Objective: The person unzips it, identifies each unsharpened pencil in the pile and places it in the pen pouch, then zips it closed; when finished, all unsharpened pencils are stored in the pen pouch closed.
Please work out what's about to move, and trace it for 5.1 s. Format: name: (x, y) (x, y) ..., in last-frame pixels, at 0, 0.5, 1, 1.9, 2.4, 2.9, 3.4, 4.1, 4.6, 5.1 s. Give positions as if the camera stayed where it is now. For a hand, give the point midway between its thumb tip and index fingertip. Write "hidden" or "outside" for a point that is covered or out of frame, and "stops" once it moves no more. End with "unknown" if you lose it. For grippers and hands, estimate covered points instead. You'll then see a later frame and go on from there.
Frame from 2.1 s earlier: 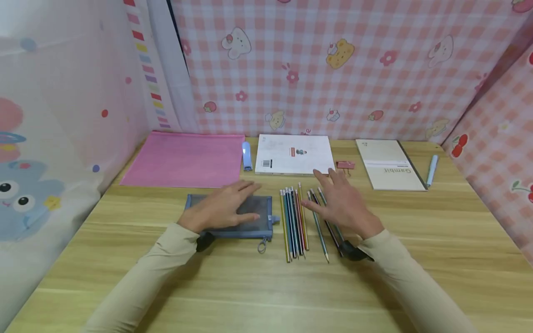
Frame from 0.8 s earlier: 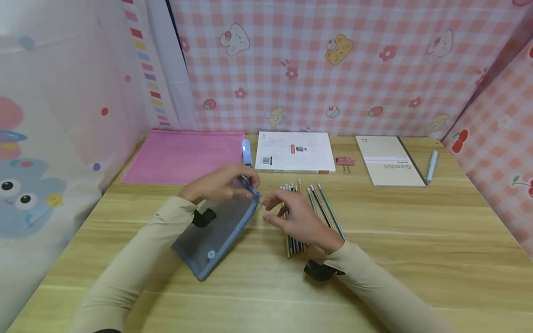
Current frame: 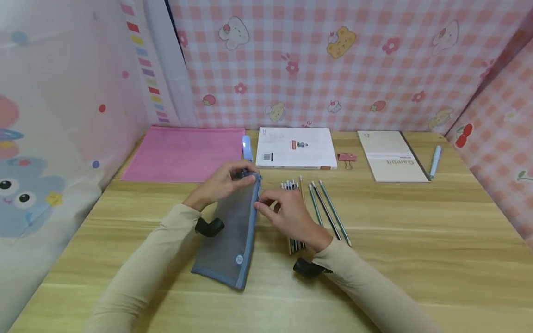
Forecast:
blue mesh pen pouch: (229, 231) (229, 204) (238, 204) (245, 204) (245, 205) (245, 209) (248, 213) (251, 217) stops
yellow unsharpened pencil: (283, 215) (283, 215) (283, 215) (283, 215) (283, 218) (284, 226) (279, 186) (259, 205) hidden hidden
left hand: (257, 177) (229, 151) (235, 158) (245, 171) (249, 173) (250, 176) (254, 179) stops
right hand: (254, 205) (249, 247) (250, 239) (271, 201) (276, 204) (272, 209) (275, 173) (256, 189) (269, 186) (292, 209)

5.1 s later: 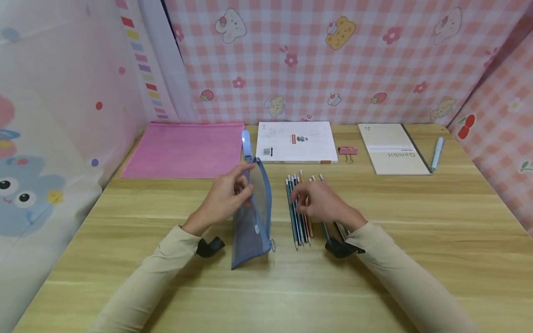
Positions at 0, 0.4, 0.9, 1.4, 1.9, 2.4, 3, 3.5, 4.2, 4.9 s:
dark striped unsharpened pencil: (297, 212) (297, 212) (293, 211) (290, 208) (281, 186) (266, 189) hidden hidden hidden hidden
teal sharpened pencil: (292, 214) (290, 214) (274, 218) stops
right hand: (292, 205) (290, 211) (286, 211) (282, 206) (276, 186) (262, 188) (264, 202) (300, 205) stops

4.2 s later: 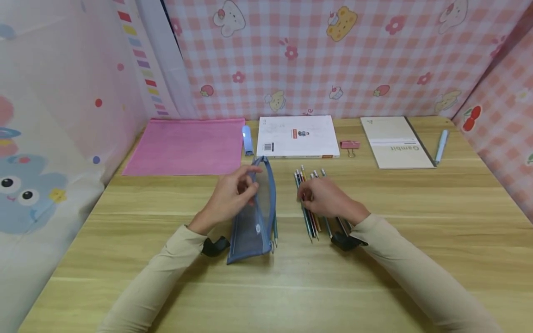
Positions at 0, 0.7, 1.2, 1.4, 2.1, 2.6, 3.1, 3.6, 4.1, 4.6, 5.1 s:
dark striped unsharpened pencil: (307, 208) (309, 207) (301, 196) (294, 189) (267, 186) (261, 202) hidden hidden hidden hidden hidden
yellow unsharpened pencil: (314, 200) (314, 200) (314, 200) (314, 200) (314, 200) (314, 200) (314, 200) (314, 200) (315, 200) (312, 197) (288, 184)
teal sharpened pencil: (303, 208) (297, 209) (289, 212) stops
red sharpened pencil: (311, 205) (311, 205) (311, 205) (311, 205) (311, 205) (311, 205) (311, 205) (313, 206) (309, 206) (298, 208) (298, 208)
right hand: (298, 201) (298, 203) (292, 193) (289, 185) (265, 187) (261, 204) (301, 193) (315, 205) (309, 204) (306, 201) (284, 187)

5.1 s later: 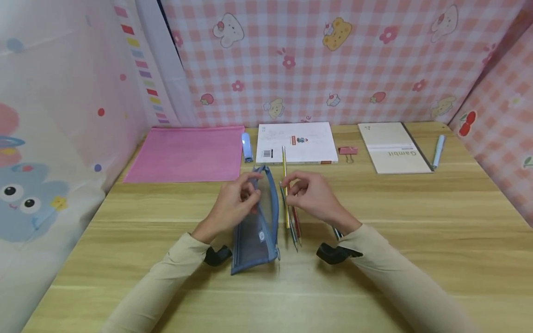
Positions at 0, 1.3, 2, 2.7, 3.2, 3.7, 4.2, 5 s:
yellow unsharpened pencil: (286, 188) (244, 232) (245, 232) (243, 232) (244, 232) (246, 232) (244, 232) hidden
dark striped unsharpened pencil: hidden hidden (329, 209) (317, 201) (282, 186) (266, 200) hidden hidden
left hand: (261, 184) (258, 182) (261, 182) (257, 182) (258, 182) (259, 182) (256, 181) (264, 202)
right hand: (283, 192) (282, 199) (324, 208) (311, 202) (278, 188) (264, 208) (274, 218) (269, 239)

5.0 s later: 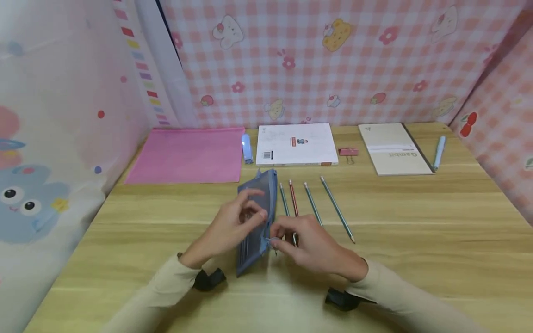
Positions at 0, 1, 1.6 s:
blue mesh pen pouch: (257, 222) (249, 197) (243, 209)
left hand: (264, 204) (239, 242) (217, 250)
right hand: (269, 241) (239, 223) (270, 169)

